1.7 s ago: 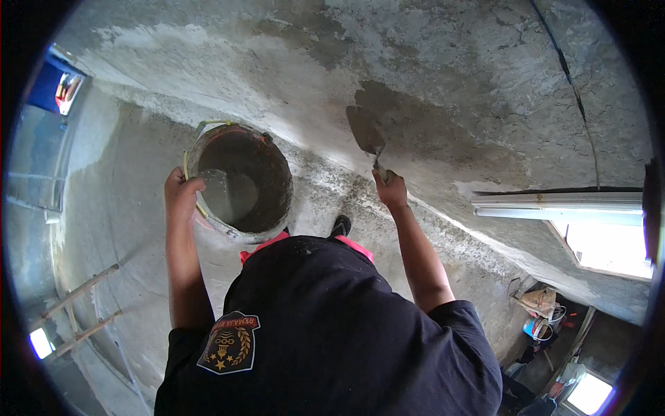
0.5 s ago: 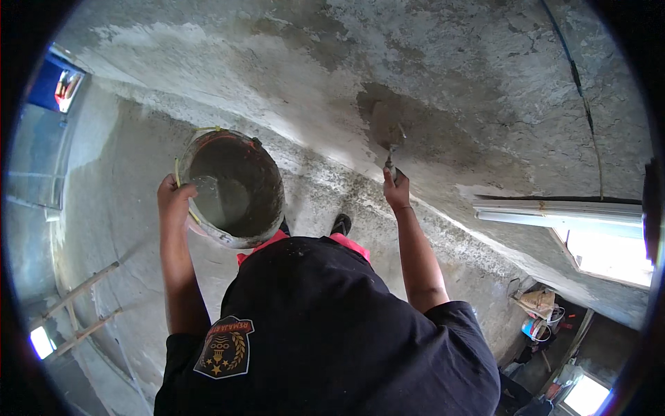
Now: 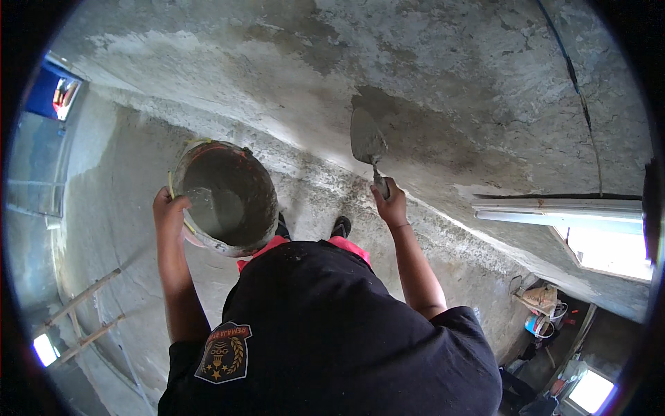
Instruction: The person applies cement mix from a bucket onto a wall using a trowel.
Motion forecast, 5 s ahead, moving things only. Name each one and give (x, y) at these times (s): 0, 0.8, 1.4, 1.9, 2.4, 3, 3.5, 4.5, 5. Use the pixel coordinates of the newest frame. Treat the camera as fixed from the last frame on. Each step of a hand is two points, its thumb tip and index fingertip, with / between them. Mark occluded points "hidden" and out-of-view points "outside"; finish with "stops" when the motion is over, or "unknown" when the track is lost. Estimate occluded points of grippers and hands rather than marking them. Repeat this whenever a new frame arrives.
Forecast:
plastic cement bucket: (226, 199) (232, 198) (237, 192) (239, 168) (253, 168) (238, 157) (234, 155) (228, 168) (242, 160)
pointed metal trowel: (369, 144) (385, 135) (328, 145) (291, 180) (308, 191) (366, 172) (303, 161) (286, 204) (313, 186)
left hand: (186, 201)/(184, 192) (190, 203)/(188, 190) (197, 192)/(196, 186) (201, 158)/(201, 148) (211, 147)/(209, 141) (201, 139)/(199, 134) (203, 121)/(202, 116) (193, 142)/(191, 137) (205, 148)/(203, 144)
right hand: (372, 187)/(381, 180) (382, 171)/(389, 165) (348, 185)/(356, 178) (331, 203)/(335, 184) (350, 214)/(350, 201) (394, 200)/(398, 192) (359, 154)/(345, 143) (340, 219)/(325, 200) (345, 224)/(351, 203)

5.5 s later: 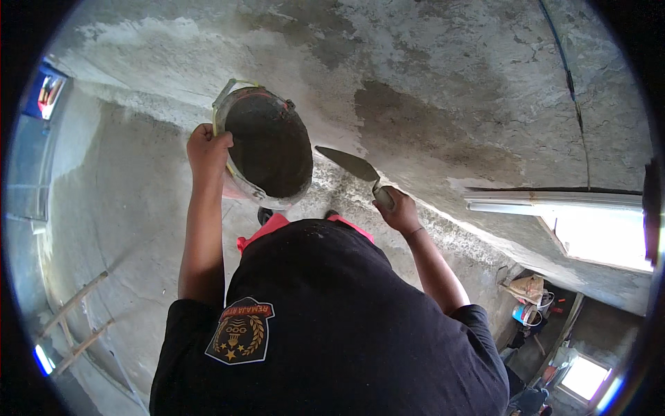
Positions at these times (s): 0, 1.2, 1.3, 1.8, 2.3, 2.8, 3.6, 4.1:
plastic cement bucket: (263, 147) (233, 167) (228, 169) (223, 173) (224, 172) (227, 172) (232, 165) (247, 160)
pointed metal trowel: (355, 167) (376, 147) (374, 150) (384, 138) (379, 148) (375, 150) (394, 155) (383, 143)
left hand: (227, 137)/(223, 135) (193, 170)/(189, 165) (190, 175)/(185, 169) (185, 177)/(181, 174) (186, 179)/(183, 175) (190, 177)/(186, 173) (201, 165)/(198, 163) (217, 154)/(213, 152)
right hand: (375, 203)/(382, 191) (386, 178)/(396, 178) (389, 184)/(398, 181) (395, 171)/(403, 172) (390, 183)/(397, 180) (387, 180)/(398, 182) (402, 185)/(413, 186) (392, 174)/(406, 177)

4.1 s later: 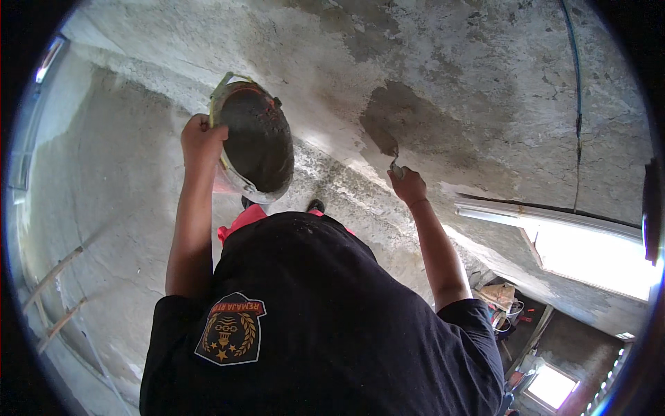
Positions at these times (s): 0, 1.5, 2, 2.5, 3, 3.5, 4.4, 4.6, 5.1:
plastic cement bucket: (251, 140) (280, 142) (281, 137) (286, 124) (301, 132) (301, 135) (309, 122) (303, 122) (281, 138)
pointed metal trowel: (383, 140) (403, 144) (393, 152) (307, 172) (322, 157) (325, 149) (362, 160) (370, 156) (376, 146)
left hand: (221, 130)/(216, 128) (267, 126)/(261, 121) (266, 104)/(250, 108) (253, 101)/(246, 89) (270, 109)/(263, 99) (275, 114)/(269, 106) (281, 113)/(274, 110) (273, 114)/(268, 110) (251, 131)/(245, 127)
right hand: (390, 171)/(401, 176) (412, 173)/(426, 175) (394, 184)/(402, 188) (349, 204)/(348, 188) (360, 194)/(358, 177) (356, 184)/(363, 171) (374, 196)/(386, 188) (382, 190)/(390, 187) (386, 169)/(392, 175)

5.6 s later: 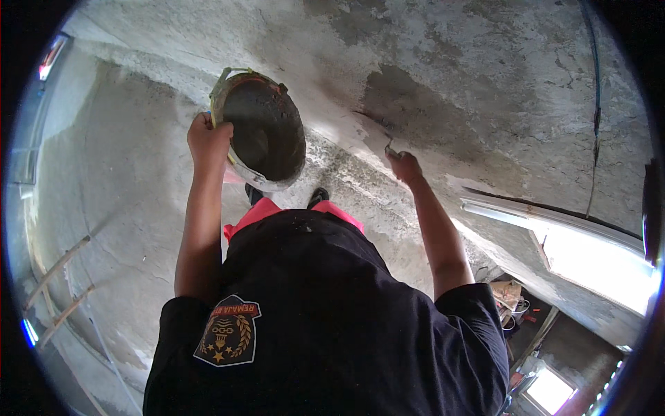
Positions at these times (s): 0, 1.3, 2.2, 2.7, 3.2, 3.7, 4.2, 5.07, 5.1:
plastic cement bucket: (259, 131) (243, 139) (252, 139) stops
pointed metal trowel: (376, 130) (379, 130) (384, 123) (387, 127) (382, 136) (387, 144) (388, 138) (386, 133) (384, 128)
left hand: (228, 128)/(223, 124) (214, 139)/(209, 135) (222, 135)/(218, 132) stops
right hand: (386, 154)/(396, 164) (389, 154)/(397, 171) (395, 154)/(403, 168) (399, 153)/(409, 168) (391, 161)/(404, 172) (397, 164)/(409, 175) (394, 158)/(409, 166) (396, 150)/(412, 156) (396, 148)/(413, 153)

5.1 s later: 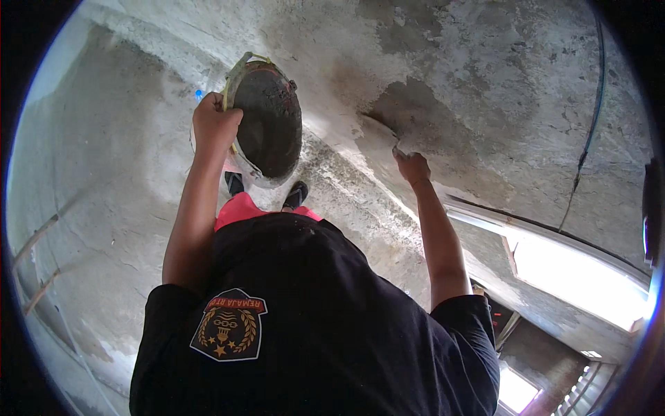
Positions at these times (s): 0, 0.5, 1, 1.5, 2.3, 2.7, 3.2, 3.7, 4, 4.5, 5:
plastic cement bucket: (261, 123) (261, 125) (274, 118) (288, 114) (312, 103) (319, 111) (322, 99) (325, 94) (321, 94) (310, 102) (289, 103)
pointed metal trowel: (382, 131) (379, 126) (302, 136) (289, 125) (323, 139) (328, 149) (340, 140) (373, 117) (406, 104) (405, 112) (406, 110)
left hand: (234, 114)/(230, 108) (235, 115)/(230, 109) (245, 98)/(240, 91) (252, 90)/(249, 80) (284, 84)/(279, 75) (292, 88)/(287, 82) (296, 83)/(291, 75) (297, 76)/(289, 68) (295, 77)/(287, 69) (283, 87)/(276, 77) (260, 91)/(253, 81)
right hand: (392, 152)/(405, 158) (389, 155)/(400, 165) (338, 170)/(342, 160) (323, 159)/(331, 151) (350, 178)/(360, 166) (350, 186)/(361, 175) (360, 179)/(372, 171) (388, 161)/(400, 152) (412, 151)/(421, 151) (410, 150)/(415, 158) (408, 145)/(413, 152)

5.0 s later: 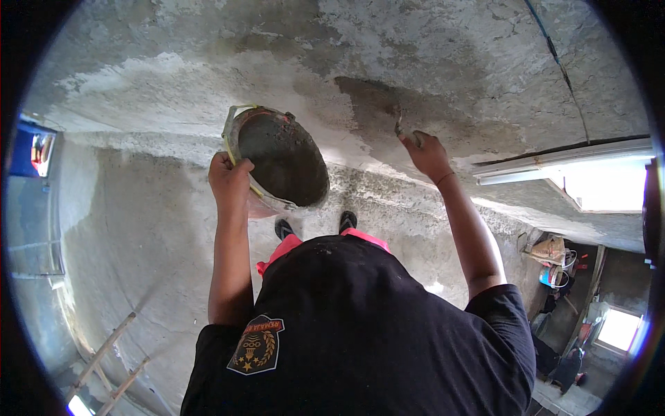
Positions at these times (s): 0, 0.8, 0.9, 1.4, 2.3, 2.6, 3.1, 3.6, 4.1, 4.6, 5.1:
plastic cement bucket: (276, 160) (271, 171) (271, 172) (260, 181) (261, 183) (256, 186) (245, 187) (233, 186) (226, 181) (232, 181) (232, 187)
pointed metal trowel: (384, 109) (389, 114) (381, 112) (380, 123) (364, 114) (349, 127) (362, 142) (375, 136) (371, 134) (364, 134) (352, 144)
left hand: (249, 162)/(240, 157) (241, 174)/(233, 169) (239, 176)/(231, 171) (232, 184)/(224, 180) (230, 187)/(222, 182) (225, 193)/(218, 185) (210, 199)/(203, 192) (198, 195)/(194, 187) (192, 189)/(189, 181) (197, 187)/(193, 178) (197, 193)/(193, 185)
right hand: (402, 140)/(414, 143) (409, 152)/(419, 160) (400, 151)/(411, 157) (397, 160)/(408, 166) (378, 151)/(385, 156) (365, 167)/(373, 161) (365, 177)/(370, 176) (370, 166)/(373, 169) (358, 165)/(359, 169) (348, 163)/(347, 166) (349, 176)/(353, 180)

